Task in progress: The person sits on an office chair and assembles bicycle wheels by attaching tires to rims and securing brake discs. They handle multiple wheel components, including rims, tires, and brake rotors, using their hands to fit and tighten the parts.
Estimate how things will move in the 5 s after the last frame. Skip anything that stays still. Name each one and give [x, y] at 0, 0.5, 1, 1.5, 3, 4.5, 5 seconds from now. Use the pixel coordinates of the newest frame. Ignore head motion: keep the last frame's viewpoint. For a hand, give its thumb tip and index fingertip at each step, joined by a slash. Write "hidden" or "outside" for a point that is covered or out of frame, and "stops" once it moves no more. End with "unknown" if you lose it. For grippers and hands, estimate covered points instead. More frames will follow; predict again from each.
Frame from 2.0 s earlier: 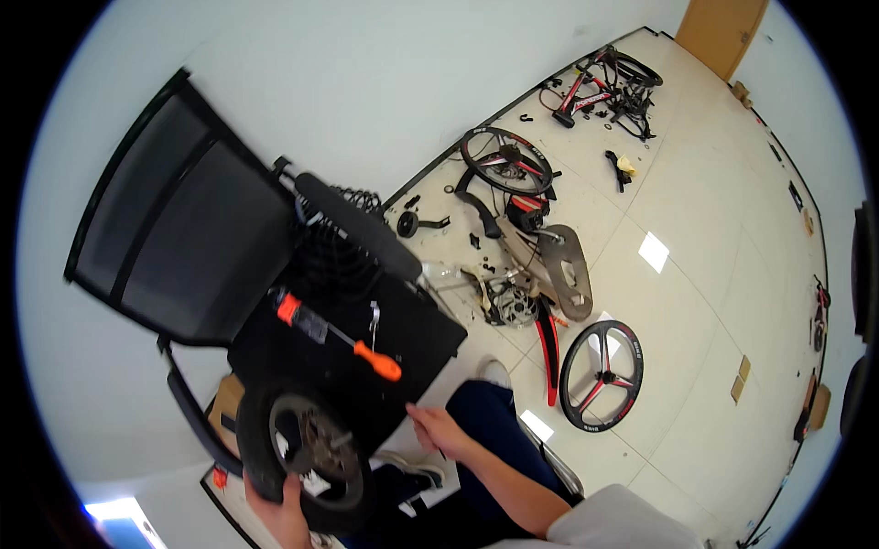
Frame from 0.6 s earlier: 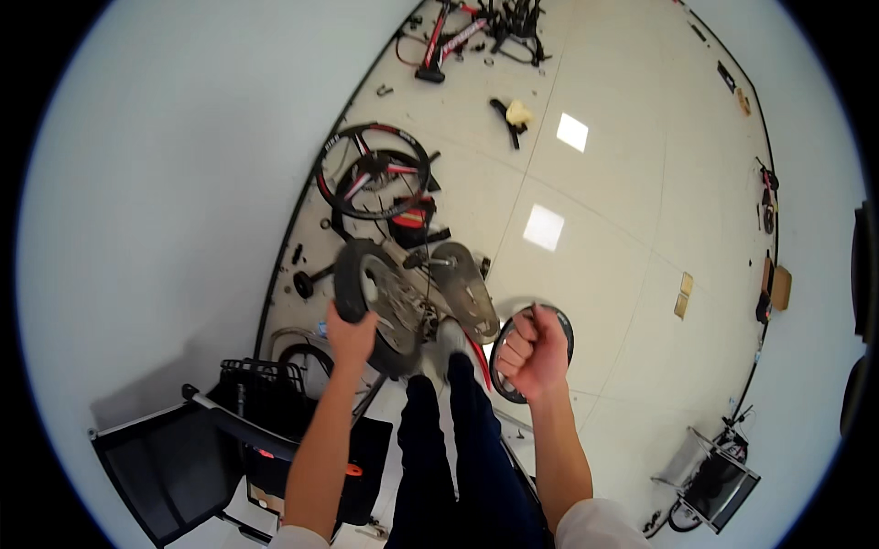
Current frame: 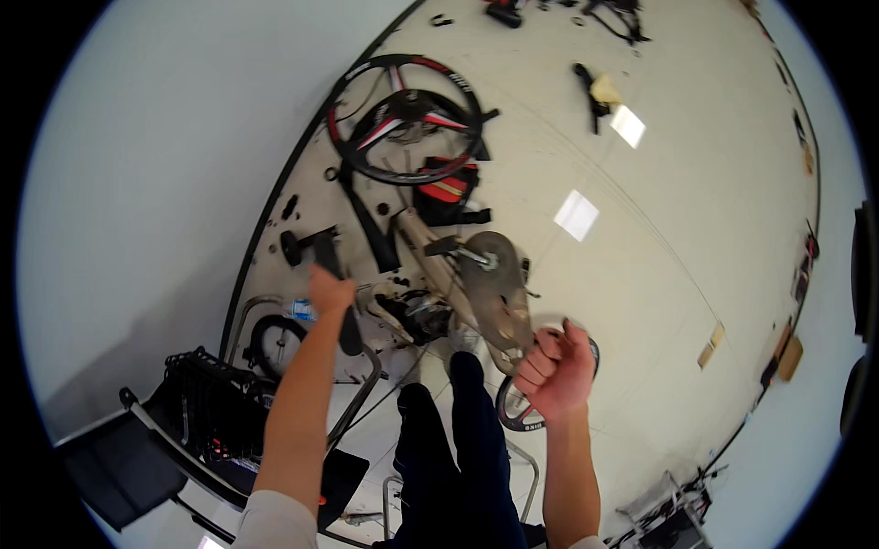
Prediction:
small gray wheel with thick black tire: [338, 294] [364, 279] stops
black and red three-spoke wheel with brake disc: [407, 115] [407, 115] [405, 116] [353, 96] hidden outside outside
small hex key: [564, 323] [550, 322] [561, 350] hidden hidden hidden hidden
left hand: [344, 281]/[317, 267] [404, 260]/[371, 244] [379, 156]/[376, 163] [334, 63]/[321, 74] unknown
right hand: [571, 319]/[561, 359] [553, 314]/[555, 346] [566, 348]/[558, 361] [590, 420]/[580, 438] [501, 534]/[509, 540] [300, 548]/[309, 540] outside/[285, 543]

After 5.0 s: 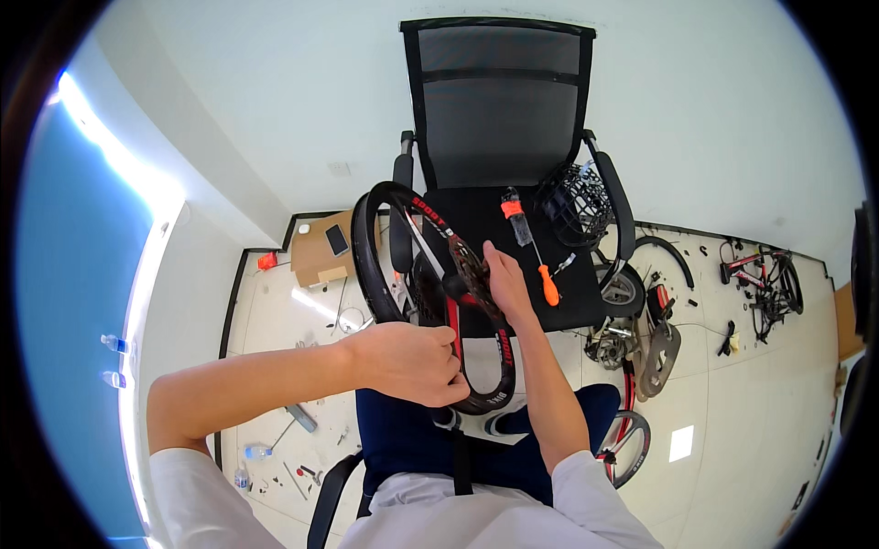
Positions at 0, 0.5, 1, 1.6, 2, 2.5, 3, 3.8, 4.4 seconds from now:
black and red three-spoke wheel with brake disc: [442, 288] [430, 274] [420, 277] [423, 277] [416, 282] [433, 276] [444, 243] [461, 215] [422, 256]
left hand: [435, 370]/[440, 369] [428, 380]/[426, 379] [369, 297]/[311, 261] [353, 285]/[351, 268] [335, 291]/[329, 275] [352, 262]/[353, 280] [382, 253]/[376, 278] [397, 206]/[385, 238] [368, 216]/[362, 208]
right hand: [488, 244]/[484, 268] [472, 253]/[468, 263] [459, 265]/[461, 274] [466, 293]/[462, 305] [449, 301]/[451, 303] [451, 286]/[456, 285] [467, 256]/[465, 258] [459, 254]/[455, 256] [464, 275]/[457, 278]

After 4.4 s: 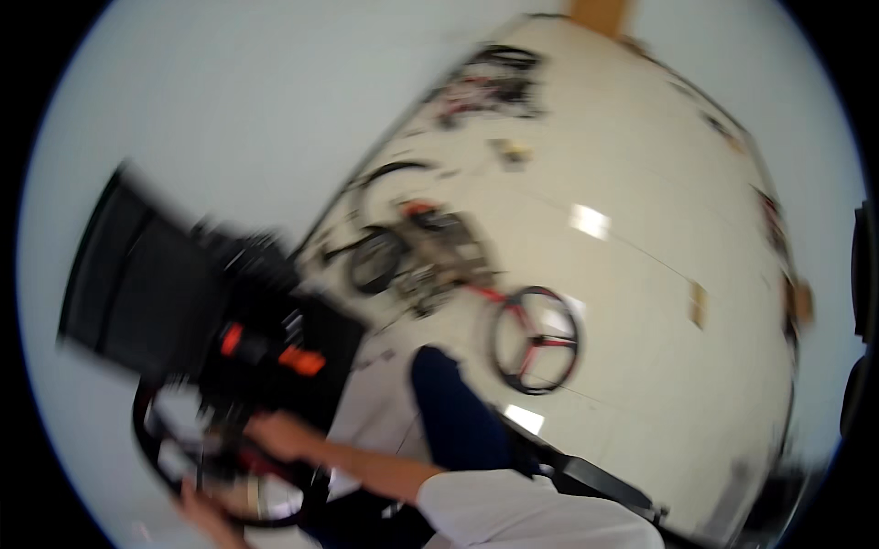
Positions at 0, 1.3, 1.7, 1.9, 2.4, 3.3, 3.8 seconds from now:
small hex key: hidden hidden [259, 427] [260, 428] [254, 426] [269, 406] [273, 416]
left hand: [182, 473]/[178, 468] [245, 513]/[230, 508] [236, 524]/[224, 517] [240, 529]/[224, 520] [232, 527]/[222, 520] [231, 521]/[218, 511] [235, 524]/[220, 512]
right hand: [254, 433]/[258, 435] [291, 409]/[308, 420] [259, 428]/[273, 441] [261, 430]/[274, 443] [258, 430]/[267, 430] [271, 400]/[288, 415] [271, 407]/[281, 423]

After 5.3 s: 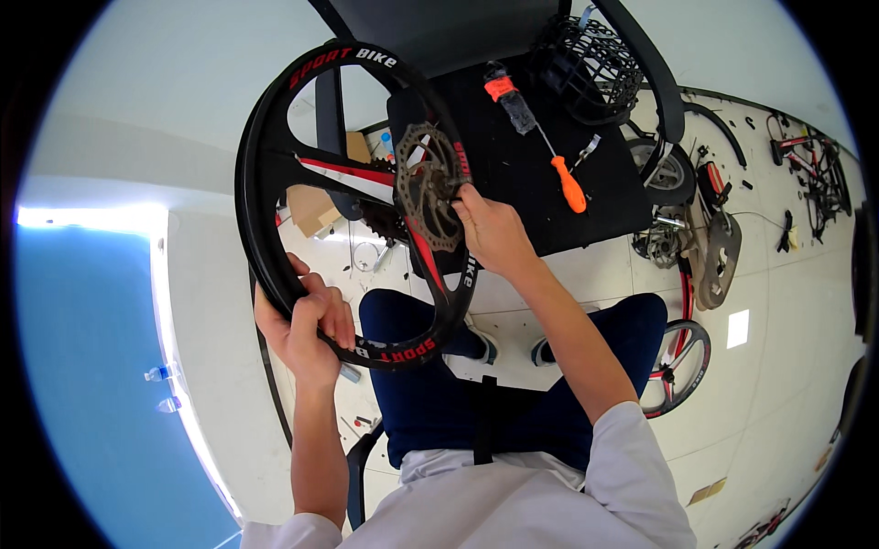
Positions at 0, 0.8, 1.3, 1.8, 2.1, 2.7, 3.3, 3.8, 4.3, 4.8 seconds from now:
left hand: [314, 292]/[308, 264] [333, 290]/[322, 264] [339, 286]/[329, 265] [339, 297]/[328, 273] [338, 296]/[328, 275] [348, 301]/[337, 275] [323, 291]/[313, 267] [318, 296]/[310, 273] stops
right hand: [457, 205]/[461, 201] [476, 200]/[476, 223] [476, 193]/[480, 219] [467, 200]/[466, 221] [470, 202]/[470, 225] [471, 198]/[473, 231] [460, 200]/[462, 218] [469, 199]/[460, 214] [460, 197]/[457, 216] [450, 199]/[454, 209]

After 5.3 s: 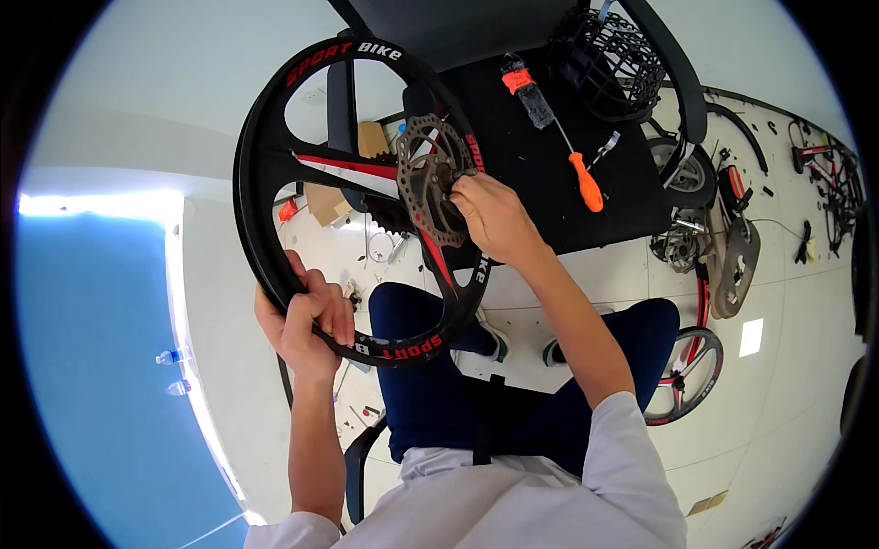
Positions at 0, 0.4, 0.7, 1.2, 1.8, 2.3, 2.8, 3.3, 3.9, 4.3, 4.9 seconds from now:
black and red three-spoke wheel with brake disc: [393, 189] [392, 190] [391, 191] [388, 194] [386, 199] [395, 202] [412, 209] [404, 212] [404, 200] [392, 194] [383, 193]
small hex key: [452, 192] [446, 192] [443, 191] [459, 197] [466, 193] [490, 194] [500, 194] [491, 195] [480, 196] [471, 186] [467, 191]
right hand: [453, 198]/[461, 196] [448, 200]/[461, 202] [446, 196]/[457, 206] [463, 196]/[464, 201] [466, 195]/[474, 207] [492, 192]/[489, 219] [501, 195]/[501, 228] [495, 195]/[501, 223] [484, 194]/[484, 212] [469, 187]/[478, 200] [466, 196]/[482, 199]

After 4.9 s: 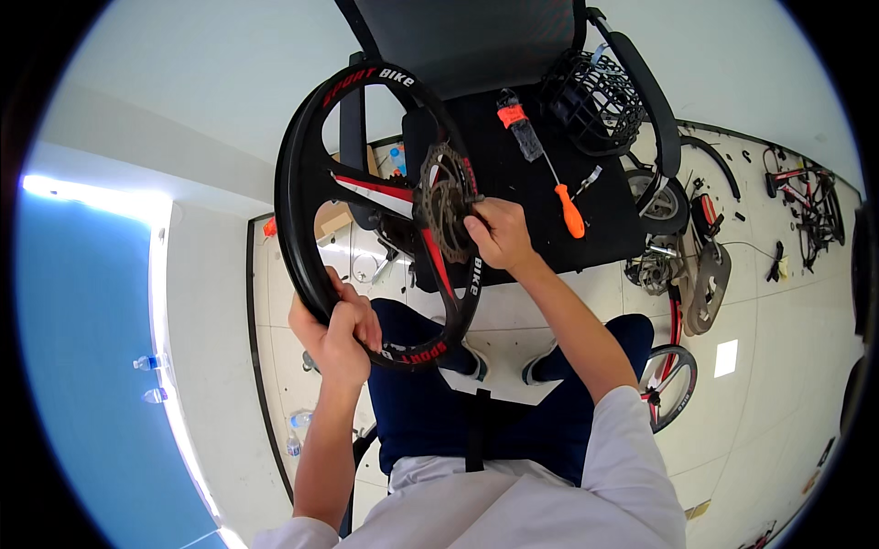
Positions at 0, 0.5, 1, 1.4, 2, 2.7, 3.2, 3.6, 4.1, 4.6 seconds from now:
black and red three-spoke wheel with brake disc: [404, 210] [406, 208] [404, 210] [403, 211] [403, 206] [411, 207] [406, 216] [405, 223] [404, 223] [420, 224]
small hex key: [467, 214] [477, 210] [474, 208] [472, 207] [473, 204] [490, 219] [468, 210] [479, 214] [479, 213] [494, 214]
left hand: [352, 303]/[346, 290] [349, 306]/[342, 289] [349, 305]/[340, 288] [348, 304]/[341, 284] [349, 307]/[342, 285] [350, 300]/[344, 285] [353, 297]/[348, 285] [367, 305]/[365, 297] [377, 308]/[370, 296] [409, 318]/[399, 301]
right hand: [466, 219]/[480, 223] [478, 210]/[482, 228] [474, 208]/[476, 228] [473, 208]/[480, 232] [470, 204]/[477, 218] [494, 222]/[492, 224] [471, 210]/[468, 220] [479, 215]/[475, 232] [479, 215]/[473, 231] [495, 217]/[485, 230]

